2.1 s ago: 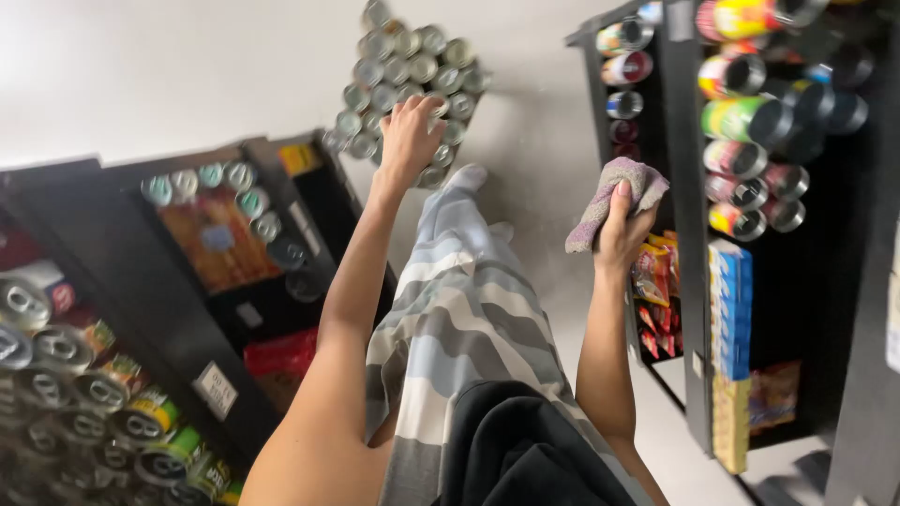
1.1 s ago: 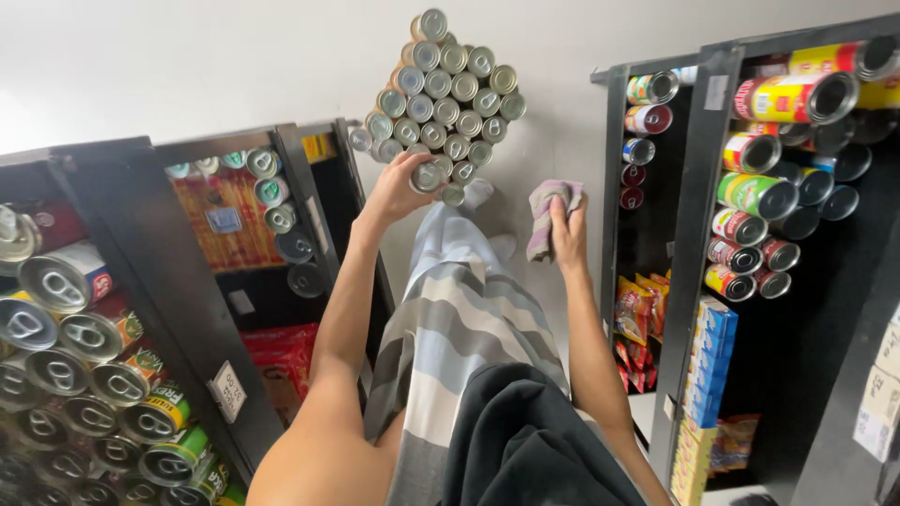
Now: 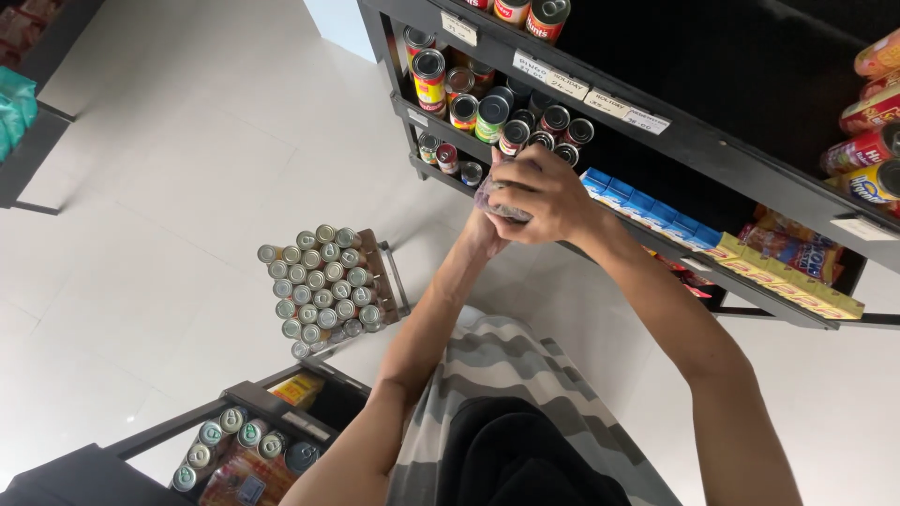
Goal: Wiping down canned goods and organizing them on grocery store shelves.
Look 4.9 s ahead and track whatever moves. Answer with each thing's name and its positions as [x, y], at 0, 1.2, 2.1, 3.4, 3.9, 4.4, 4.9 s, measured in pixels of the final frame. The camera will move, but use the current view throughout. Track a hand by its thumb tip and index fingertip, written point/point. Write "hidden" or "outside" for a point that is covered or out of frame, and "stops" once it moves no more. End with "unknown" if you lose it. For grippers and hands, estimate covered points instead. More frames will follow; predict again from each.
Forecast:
purple-gray cleaning cloth: [501, 197] [545, 146] [584, 189] [598, 189] [399, 169] [302, 240] [281, 269]
red Hunt's can: [505, 208] [527, 196] [583, 53] [575, 19] stops
left hand: [491, 160]/[524, 155] [544, 218]/[544, 170] [598, 49]/[584, 6] [583, 56]/outside [361, 179]/[340, 145] [293, 320]/[276, 303] [289, 320]/[261, 319]
right hand: [496, 212]/[498, 199] [533, 121]/[550, 106] [590, 163]/[605, 160] [598, 162]/[615, 155] [388, 175]/[389, 142] [302, 245]/[283, 230] [283, 274]/[264, 265]

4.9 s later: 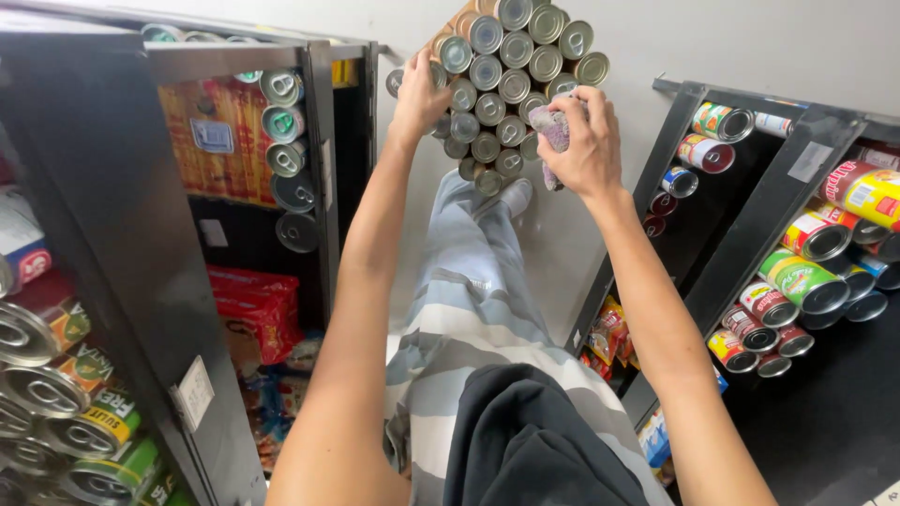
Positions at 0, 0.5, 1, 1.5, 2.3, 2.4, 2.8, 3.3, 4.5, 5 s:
purple-gray cleaning cloth: [553, 138] [667, 187] outside outside outside outside outside outside outside outside
yellow-orange can with red band: [433, 77] [462, 74] [886, 405] outside outside outside outside outside outside outside
left hand: [448, 90]/[433, 43] [467, 102]/[446, 59] outside outside outside outside outside outside outside outside
right hand: [543, 137]/[555, 107] [656, 178]/[692, 154] [897, 490]/outside outside outside outside outside outside outside outside

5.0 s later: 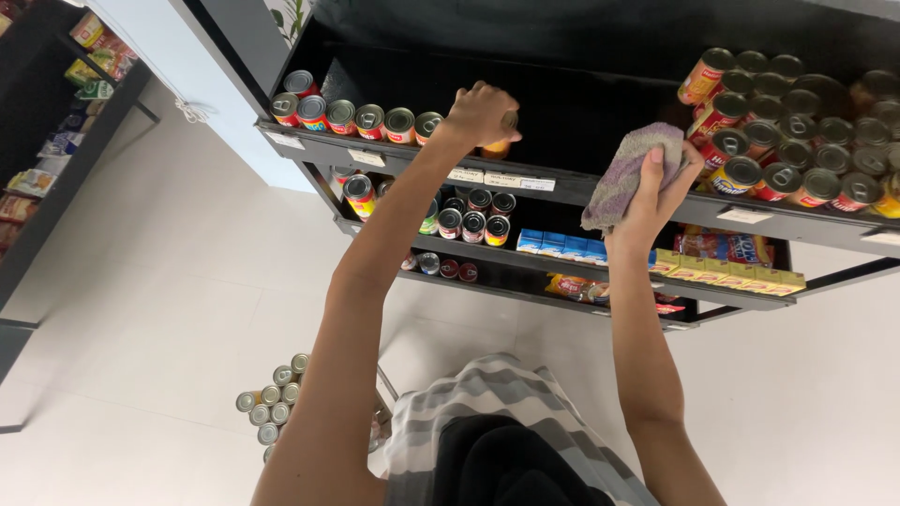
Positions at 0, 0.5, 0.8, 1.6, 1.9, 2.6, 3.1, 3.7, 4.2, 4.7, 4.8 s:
purple-gray cleaning cloth: [631, 176] [593, 179] [440, 203] [287, 394] [290, 398] [227, 378] [297, 220] [393, 197] [410, 215] [398, 206] [390, 214]
yellow-orange can with red band: [496, 136] [493, 143] [473, 139] stops
yellow can with blue logo: hidden hidden hidden [279, 489] [266, 478] [184, 424] [310, 294] [383, 248] [393, 237] [418, 258] [416, 252]
left hand: [518, 141]/[514, 113] [500, 141]/[493, 115] [364, 218]/[357, 200] [311, 468]/[281, 470] [291, 470]/[264, 472] [169, 437]/[170, 415] [295, 285]/[299, 264] [360, 232]/[381, 223] [366, 226]/[396, 218] [441, 277]/[428, 233] [451, 277]/[428, 228]
right hand: [662, 156]/[673, 145] [615, 156]/[625, 146] [432, 183]/[445, 165] [275, 396]/[272, 384] [278, 401]/[277, 389] [218, 381]/[209, 367] [289, 209]/[295, 191] [386, 191]/[393, 171] [404, 214]/[417, 192] [391, 209]/[398, 181] [384, 223]/[389, 193]

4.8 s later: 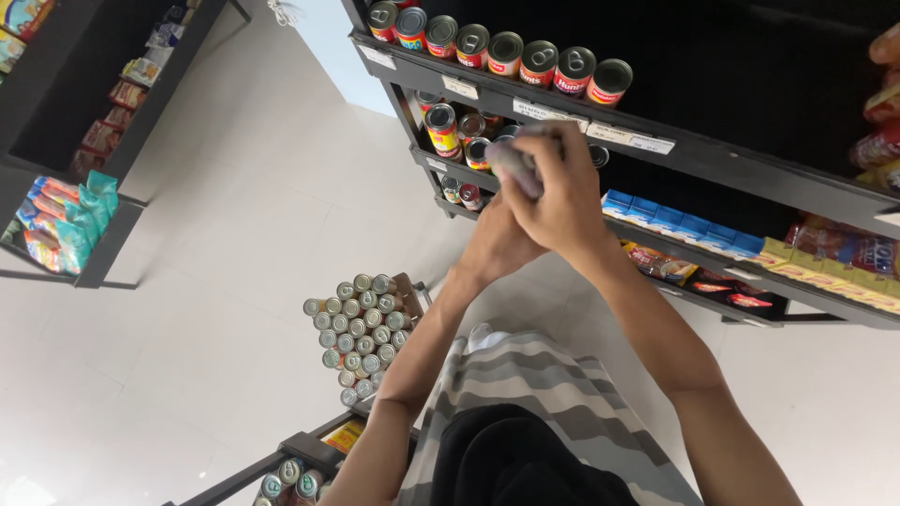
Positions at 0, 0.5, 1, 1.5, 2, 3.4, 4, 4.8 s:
purple-gray cleaning cloth: [515, 166] [571, 177] [608, 216] [683, 236] [653, 223] [361, 300] [349, 292] [421, 179]
yellow can with blue logo: [523, 209] [515, 176] [606, 108] [668, 71] [635, 84] stops
yellow can with blue logo: hidden hidden hidden hidden hidden [343, 358] [324, 360] hidden
left hand: [557, 242]/[543, 184] [493, 165]/[525, 154] [612, 94]/[603, 63] [679, 75]/[683, 47] [632, 128]/[649, 63] [351, 347]/[331, 361] [333, 350]/[316, 362] [434, 148]/[447, 124]
right hand: [505, 175]/[520, 143] [558, 173]/[588, 155] [605, 207]/[631, 192] [681, 221]/[712, 210] [649, 210]/[678, 196] [355, 300]/[351, 287] [346, 300]/[336, 278] [425, 188]/[405, 166]

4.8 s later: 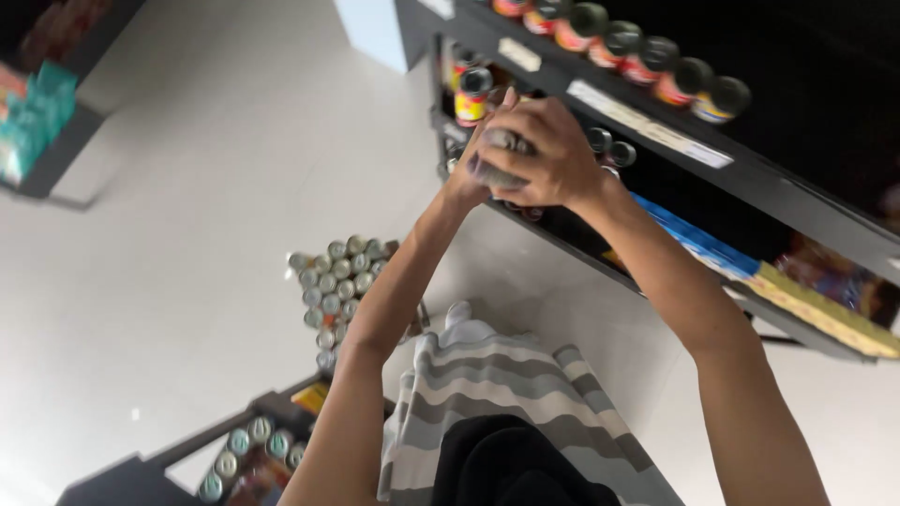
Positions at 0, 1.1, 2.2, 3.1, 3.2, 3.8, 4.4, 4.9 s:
purple-gray cleaning cloth: [501, 157] [719, 173] [747, 146] outside outside outside [472, 184] [316, 246]
yellow can with blue logo: hidden [646, 199] [676, 197] [809, 146] [829, 122] [752, 114] [770, 103] [770, 103]
left hand: [509, 124]/[523, 99] [661, 140]/[687, 162] [687, 232]/[700, 178] [837, 169]/[873, 109] [833, 141]/[872, 88] [761, 138]/[784, 88] [436, 201]/[421, 170] [336, 309]/[317, 301]
right hand: [497, 167]/[491, 140] [685, 180]/[716, 168] [694, 163]/[727, 138] outside outside outside [450, 188]/[456, 160] [309, 255]/[299, 240]

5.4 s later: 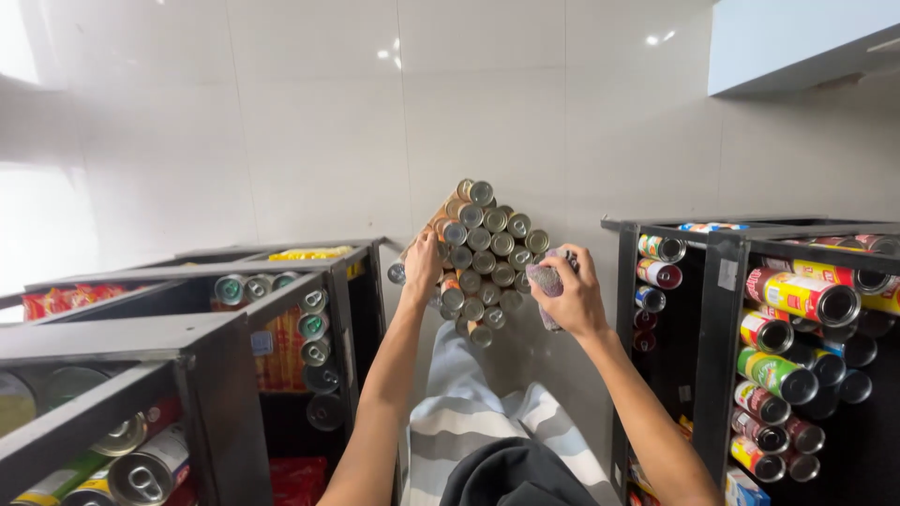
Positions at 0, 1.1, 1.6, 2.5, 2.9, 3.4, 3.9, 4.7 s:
purple-gray cleaning cloth: [548, 285] outside outside outside outside outside outside outside
yellow-orange can with red band: hidden [849, 418] outside outside outside outside outside outside
left hand: [437, 252]/[431, 233] [872, 413]/[877, 386] outside outside outside outside outside outside
right hand: [533, 281]/[546, 263] outside outside outside outside outside outside outside

